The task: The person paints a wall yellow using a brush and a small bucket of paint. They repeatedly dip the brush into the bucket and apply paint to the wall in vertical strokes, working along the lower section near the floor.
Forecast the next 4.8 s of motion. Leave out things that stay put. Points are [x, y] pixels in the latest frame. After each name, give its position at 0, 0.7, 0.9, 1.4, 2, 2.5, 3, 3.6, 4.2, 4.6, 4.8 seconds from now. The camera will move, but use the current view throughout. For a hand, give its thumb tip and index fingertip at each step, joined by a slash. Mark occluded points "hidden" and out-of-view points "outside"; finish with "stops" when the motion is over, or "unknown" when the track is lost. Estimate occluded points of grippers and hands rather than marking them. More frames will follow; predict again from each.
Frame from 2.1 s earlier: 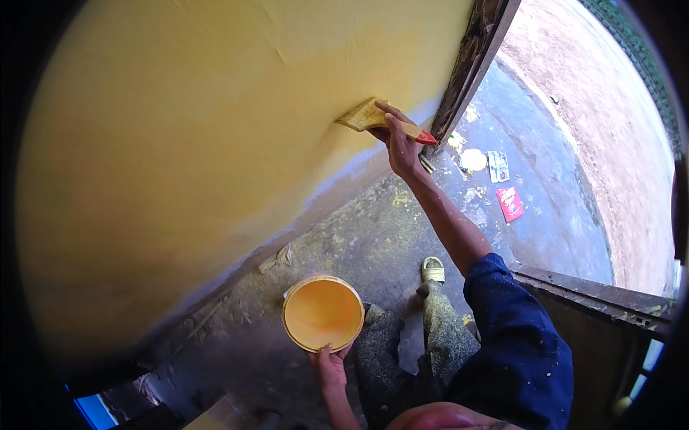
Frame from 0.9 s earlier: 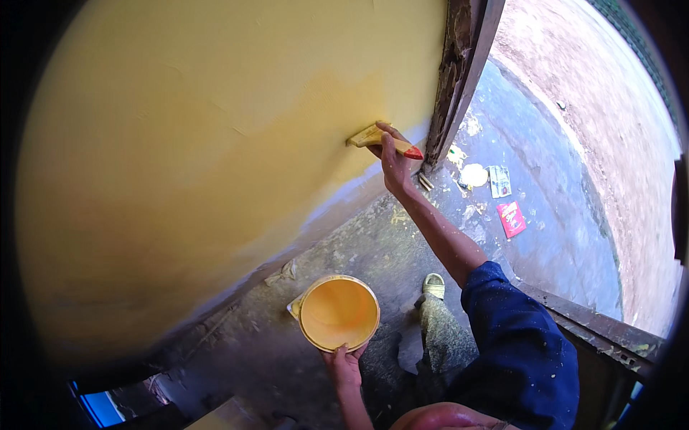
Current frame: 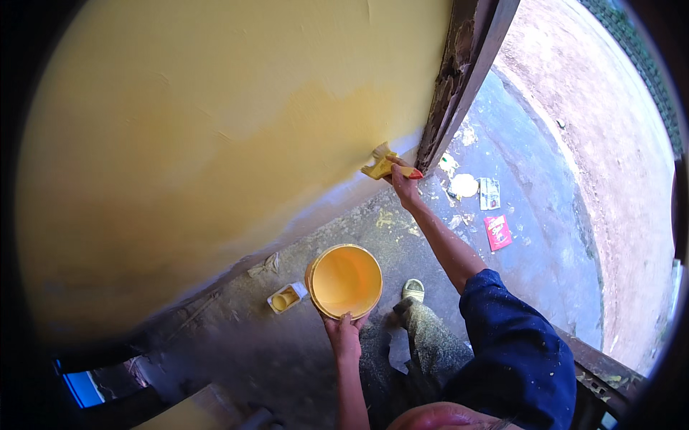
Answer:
wide paintbrush with red-tipped handle: [389, 167] [358, 264] [343, 278] [351, 262] [399, 212] [407, 157] [399, 167] [393, 155] [423, 121] [427, 144] [438, 100]
small yellow paint bucket: [344, 283] [324, 256] [322, 266] [328, 270] [355, 247] [346, 255] [351, 269] [346, 279] [350, 282] [356, 277] [357, 278]
left hand: [349, 312]/[330, 295] [346, 291]/[306, 270] [338, 302]/[305, 278] [343, 309]/[312, 281] [360, 276]/[331, 258] [350, 285]/[329, 269] [354, 297]/[332, 281] [350, 309]/[328, 292] [353, 309]/[334, 293] [358, 306]/[341, 289] [359, 306]/[342, 290]
right hand: [395, 159]/[389, 151] [352, 268]/[350, 242] [337, 283]/[336, 259] [340, 265]/[347, 255] [412, 210]/[403, 191] [406, 148]/[412, 140] [402, 158]/[407, 149] [399, 149]/[402, 136] [429, 127]/[434, 113] [427, 138]/[434, 126] [437, 119]/[447, 98]

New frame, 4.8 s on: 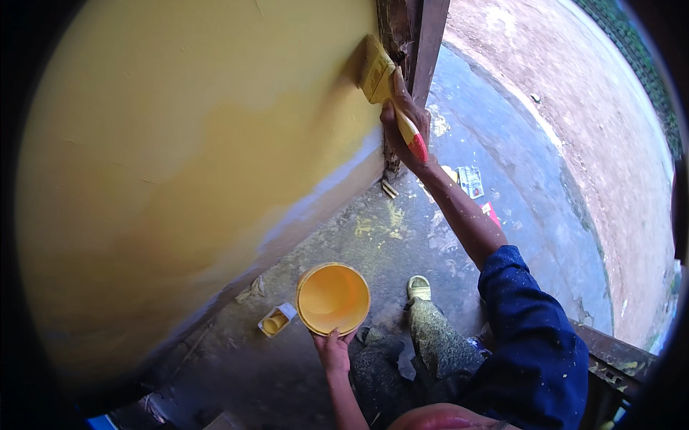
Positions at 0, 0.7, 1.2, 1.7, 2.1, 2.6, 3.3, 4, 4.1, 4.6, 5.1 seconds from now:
wide paintbrush with red-tipped handle: [386, 91] [380, 94] [408, 68] [384, 125] [386, 139] [378, 124] [327, 26] [293, 100] [310, 142] [255, 238] [311, 159]
small yellow paint bucket: [333, 300] [328, 306] [331, 303] [325, 311] [319, 319] [324, 315] [309, 328] [258, 308] [242, 302] [210, 256] [282, 198]
left hand: [338, 329]/[319, 314] [335, 335]/[314, 321] [337, 333]/[318, 318] [331, 341]/[310, 326] [328, 349]/[303, 336] [332, 349]/[309, 333] [322, 371]/[293, 344] [268, 363]/[246, 321] [253, 359]/[230, 314] [247, 326]/[207, 269] [325, 264]/[276, 222]
right hand: [389, 114]/[397, 87] [383, 117]/[387, 90] [391, 103]/[399, 79] [390, 132]/[394, 117] [393, 136]/[396, 129] [386, 119]/[389, 111] [347, 37]/[338, 24] [298, 93]/[294, 83] [300, 118]/[301, 107] [245, 261]/[239, 215] [292, 168]/[286, 143]

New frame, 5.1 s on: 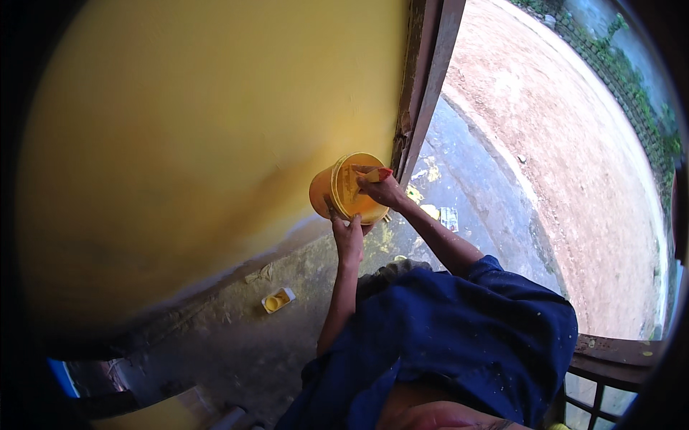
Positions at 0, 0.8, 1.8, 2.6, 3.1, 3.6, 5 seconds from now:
wide paintbrush with red-tipped handle: [364, 177] [407, 49] [395, 134] [392, 146] [393, 156] [399, 99] [397, 37]
small yellow paint bucket: [349, 189] [341, 196] [330, 225] [322, 234] [317, 233] [322, 232] [328, 216]
left hand: [361, 216]/[341, 199] [342, 221]/[320, 207] [330, 248]/[316, 235] [326, 257]/[313, 247] [322, 259]/[313, 248] [326, 260]/[315, 248] [330, 244]/[315, 227]
right hand: [358, 179]/[354, 170] [419, 54]/[421, 42] [397, 129]/[394, 125] [388, 151]/[395, 129] [390, 159]/[393, 141] [407, 109]/[412, 94] [411, 37]/[411, 28]

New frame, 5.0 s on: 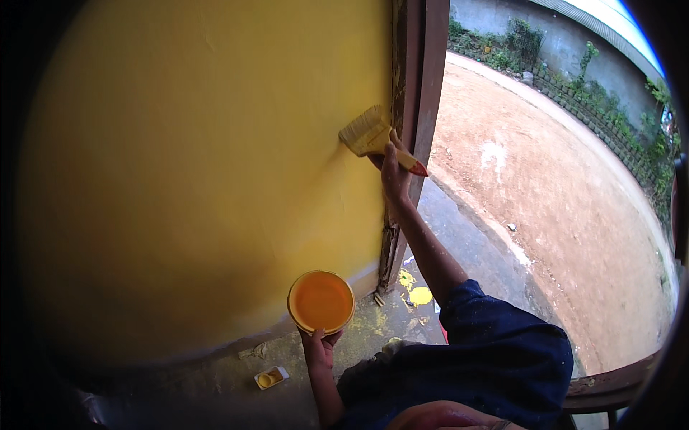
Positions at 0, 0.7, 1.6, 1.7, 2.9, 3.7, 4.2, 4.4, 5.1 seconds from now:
wide paintbrush with red-tipped handle: [379, 141] [398, 47] [367, 194] [368, 174] [352, 173] [340, 204] outside [340, 159] [332, 116]
left hand: [323, 328]/[309, 313] [317, 325]/[298, 311] [310, 328]/[292, 313] [309, 328]/[292, 313] [320, 323]/[304, 306] [318, 319]/[300, 302] [316, 326]/[301, 310] [316, 324]/[299, 309] [317, 319]/[304, 302]
right hand: [391, 140]/[392, 129] [409, 43]/[403, 35] [373, 182]/[370, 178] [372, 167]/[369, 164] [359, 181]/[352, 180] [345, 208]/[338, 211] [349, 4]/[334, 7] [346, 164]/[339, 170] [338, 122]/[328, 131]

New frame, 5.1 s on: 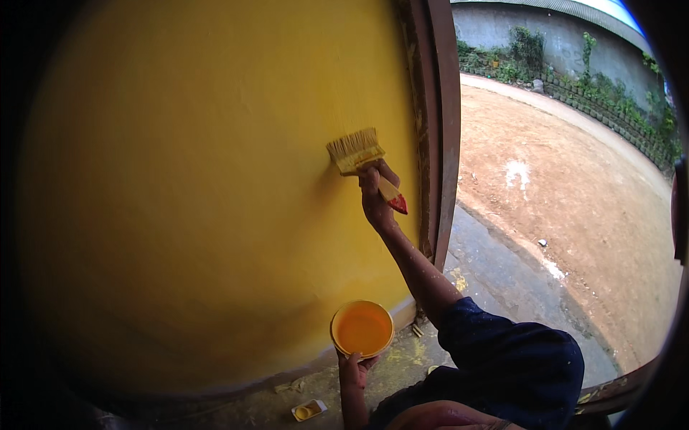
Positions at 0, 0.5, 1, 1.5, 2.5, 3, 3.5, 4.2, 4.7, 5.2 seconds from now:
wide paintbrush with red-tipped handle: [365, 164] [365, 39] [383, 237] [382, 220] [394, 58] [401, 71] [397, 251] [373, 282] [383, 288] [393, 77]
small yellow paint bucket: [362, 330] [356, 335] [356, 334] [352, 330] [355, 332] [354, 335] [354, 329] [362, 297] [362, 304] [351, 316]
left hand: [360, 352]/[346, 336] [356, 356]/[342, 341] [356, 356]/[341, 340] [353, 354]/[338, 339] [356, 355]/[344, 342] [355, 357]/[342, 343] [356, 353]/[336, 338] [378, 328]/[352, 308] [379, 330]/[355, 317] [357, 337]/[338, 327]
right hand: [371, 170]/[363, 178] [367, 40]/[354, 47] [384, 230]/[380, 237] [383, 224]/[379, 226] [394, 67]/[394, 43] [404, 81]/[402, 54] [398, 255]/[391, 239] [365, 289]/[370, 288] [382, 284]/[374, 281] [412, 71]/[395, 65]

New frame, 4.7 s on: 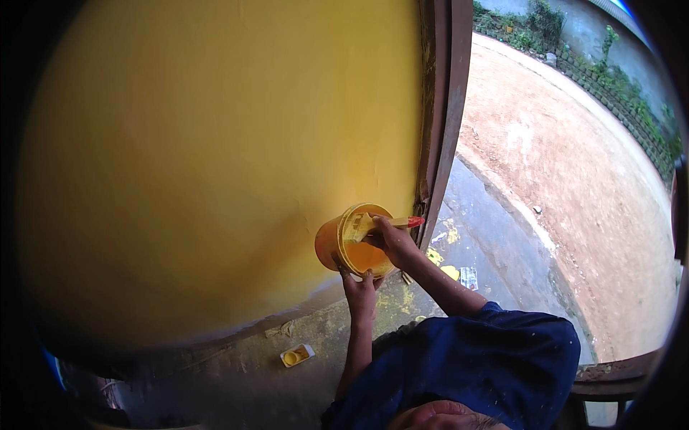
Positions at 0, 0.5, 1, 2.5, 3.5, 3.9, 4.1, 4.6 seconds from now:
wide paintbrush with red-tipped handle: [377, 225] [403, 3] [387, 168] [422, 148] [406, 148] [398, 149] [405, 19] [413, 157]
small yellow paint bucket: [354, 241] [342, 253] [348, 256] [352, 264] [364, 267] [362, 270] stops
left hand: [370, 269]/[346, 254] [347, 277]/[329, 265] [350, 280]/[333, 266] [353, 285]/[336, 272] [363, 290]/[348, 274] [362, 292]/[347, 277] stops
right hand: [377, 220]/[368, 218] outside [394, 159]/[386, 155] [422, 144]/[420, 139] outside [400, 150]/[387, 128] [409, 32]/[400, 8] [420, 167]/[406, 150]

